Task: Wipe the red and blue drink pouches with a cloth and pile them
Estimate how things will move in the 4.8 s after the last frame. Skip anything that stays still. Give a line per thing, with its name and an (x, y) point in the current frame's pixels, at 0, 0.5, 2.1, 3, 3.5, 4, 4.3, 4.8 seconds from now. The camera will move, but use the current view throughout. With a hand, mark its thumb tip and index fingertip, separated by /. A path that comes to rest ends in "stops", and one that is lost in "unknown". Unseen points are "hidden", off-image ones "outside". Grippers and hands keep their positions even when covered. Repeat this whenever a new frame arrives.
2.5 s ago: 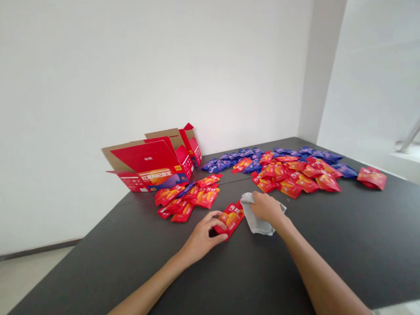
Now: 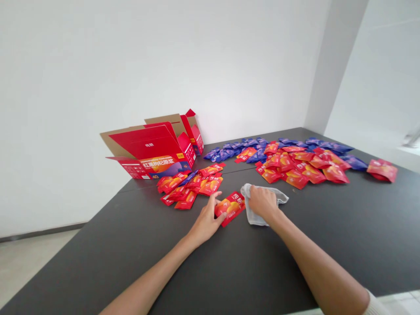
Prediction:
grey cloth: (257, 210) (258, 213) (261, 200) (244, 232) (251, 234) (261, 225) (258, 229) (262, 225)
red drink pouch: (230, 207) (200, 191) (203, 197) stops
red drink pouch: (246, 155) (246, 155) (243, 206) (226, 224) (226, 225) (234, 224) stops
left hand: (226, 214)/(223, 194) (201, 197)/(200, 188) (227, 214)/(237, 206) (234, 240)/(227, 218) stops
right hand: (254, 196)/(253, 195) (258, 197)/(256, 196) (262, 185)/(263, 184) (237, 215)/(234, 211) (238, 219)/(237, 215) (251, 208)/(248, 208) (244, 214)/(244, 213) (249, 211)/(248, 211)

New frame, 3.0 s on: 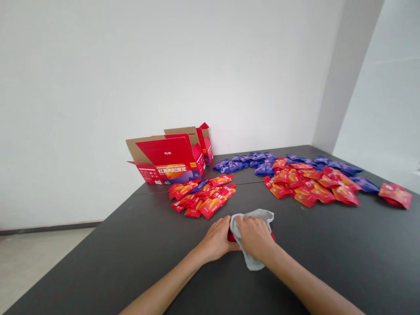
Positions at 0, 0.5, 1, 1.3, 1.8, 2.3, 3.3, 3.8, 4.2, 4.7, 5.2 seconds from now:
grey cloth: (253, 245) (260, 248) (270, 239) (267, 244) (271, 240) (259, 251) (272, 234) (272, 230) (272, 231) (271, 234) (266, 234)
red drink pouch: (236, 235) (236, 235) (244, 236) (242, 237) (244, 236) (236, 237) (254, 247) (252, 247) (203, 183) (205, 188) hidden
left hand: (243, 252)/(237, 229) (242, 253)/(237, 231) (242, 254)/(237, 231) (242, 253)/(238, 230) (242, 252)/(238, 231) (244, 254)/(237, 233) (256, 265)/(243, 252) (243, 261)/(242, 254) (211, 185)/(210, 180) (209, 191)/(208, 184) (279, 194)/(273, 177)
right hand: (247, 227)/(243, 222) (248, 231)/(247, 228) (260, 222)/(257, 221) (254, 227)/(253, 226) (258, 224)/(257, 224) (251, 231)/(247, 227) (265, 216)/(265, 214) (264, 213)/(266, 214) (263, 213)/(264, 212) (264, 216)/(263, 214) (261, 220)/(260, 214)

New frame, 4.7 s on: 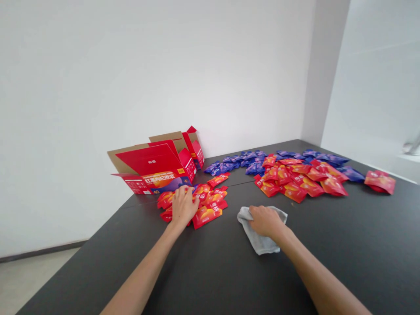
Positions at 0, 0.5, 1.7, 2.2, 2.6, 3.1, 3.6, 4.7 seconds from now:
grey cloth: (261, 236) (256, 237) (249, 244) (243, 227) (253, 223) (245, 233) (254, 227) (241, 242)
red drink pouch: (207, 214) (207, 214) (207, 214) (207, 214) (207, 214) (207, 214) (192, 221) (195, 215)
red drink pouch: (268, 187) (268, 187) (228, 231) (231, 227) (237, 228) (231, 236) (228, 212) (226, 235)
left hand: (197, 198)/(195, 191) (269, 193)/(262, 177) (226, 231)/(223, 236) (226, 230)/(226, 234) (229, 235)/(229, 239) (230, 236)/(230, 241) (217, 214)/(217, 218) (226, 233)/(227, 235)
right hand: (253, 219)/(253, 216) (250, 223)/(250, 217) (239, 225)/(239, 223) (241, 215)/(241, 212) (244, 214)/(242, 211) (239, 222)/(236, 215) (250, 213)/(248, 209) (236, 224)/(234, 219)

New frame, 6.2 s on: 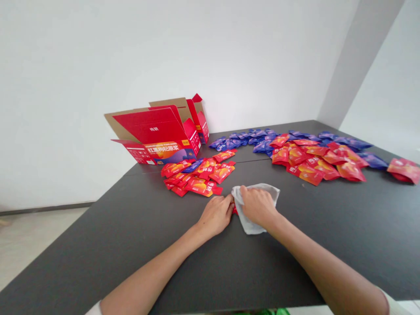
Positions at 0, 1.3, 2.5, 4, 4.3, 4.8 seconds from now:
grey cloth: (251, 214) (269, 206) (283, 198) (251, 211) (251, 208) (266, 202)
red drink pouch: (235, 208) (207, 165) hidden hidden hidden hidden
red drink pouch: (281, 157) (281, 157) (255, 166) (229, 207) (230, 205) (230, 197)
left hand: (233, 205)/(233, 207) (213, 177)/(212, 167) (248, 170)/(254, 168) (235, 220)/(224, 185) (236, 220)/(224, 185) (224, 203)/(226, 189)
right hand: (249, 197)/(247, 194) (268, 192)/(265, 189) (273, 185)/(276, 181) (241, 200)/(239, 195) (243, 198)/(242, 194) (264, 187)/(264, 185)

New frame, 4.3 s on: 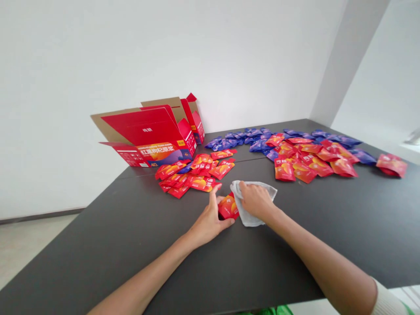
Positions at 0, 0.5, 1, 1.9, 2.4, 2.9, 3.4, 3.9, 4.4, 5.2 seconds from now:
grey cloth: (250, 208) (264, 202) (260, 205) (271, 221) (264, 216) (253, 207) (250, 216) (250, 219) (263, 205) (266, 205)
red drink pouch: (228, 207) (228, 198) (195, 173) hidden hidden hidden hidden hidden hidden hidden
red drink pouch: (284, 171) (284, 171) (284, 171) (281, 171) (232, 206) (235, 204) (230, 209) (236, 201) (238, 203) (210, 170)
left hand: (235, 221)/(222, 186) (222, 205)/(224, 191) (194, 175)/(194, 169) (282, 179)/(285, 167) (236, 201)/(237, 195) (227, 205)/(231, 202) (227, 207)/(230, 203) (229, 207)/(231, 204) (229, 209)/(231, 204) (222, 182)/(222, 170)
right hand: (242, 199)/(240, 195) (261, 187)/(261, 185) (257, 190)/(256, 187) (263, 205)/(256, 200) (251, 200)/(249, 199) (250, 193)/(250, 193) (246, 198)/(244, 195) (244, 202)/(242, 196) (259, 190)/(257, 188) (265, 190)/(260, 187)

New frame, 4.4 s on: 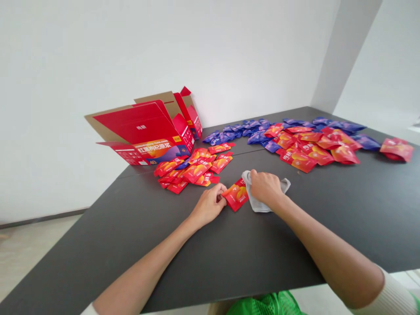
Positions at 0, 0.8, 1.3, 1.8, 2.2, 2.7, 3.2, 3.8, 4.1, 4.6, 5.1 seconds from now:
grey cloth: (260, 196) (262, 196) (260, 197) (258, 201) (258, 199) (256, 201) (255, 201) (273, 181) (243, 200) (270, 185) (284, 185)
red drink pouch: (236, 195) (208, 164) hidden hidden hidden hidden hidden hidden hidden hidden hidden
blue drink pouch: (272, 146) (272, 146) (272, 146) (272, 146) (272, 146) (269, 143) (261, 140) (244, 171) (239, 196) (242, 190) (215, 179)
left hand: (226, 202)/(228, 196) (220, 175)/(219, 163) (236, 158)/(232, 143) (276, 150)/(272, 141) (260, 144)/(260, 146) (273, 148)/(272, 137) (265, 146)/(267, 144) (230, 177)/(237, 175) (228, 201)/(238, 202) (224, 200)/(235, 199) (205, 179)/(218, 170)
right hand: (256, 181)/(254, 180) (262, 181)/(258, 179) (260, 181)/(257, 178) (255, 181)/(253, 178) (258, 181)/(255, 178) (255, 183)/(251, 179) (253, 183)/(251, 179) (281, 166)/(279, 164) (242, 187)/(240, 181) (269, 172)/(268, 170) (293, 156)/(307, 153)

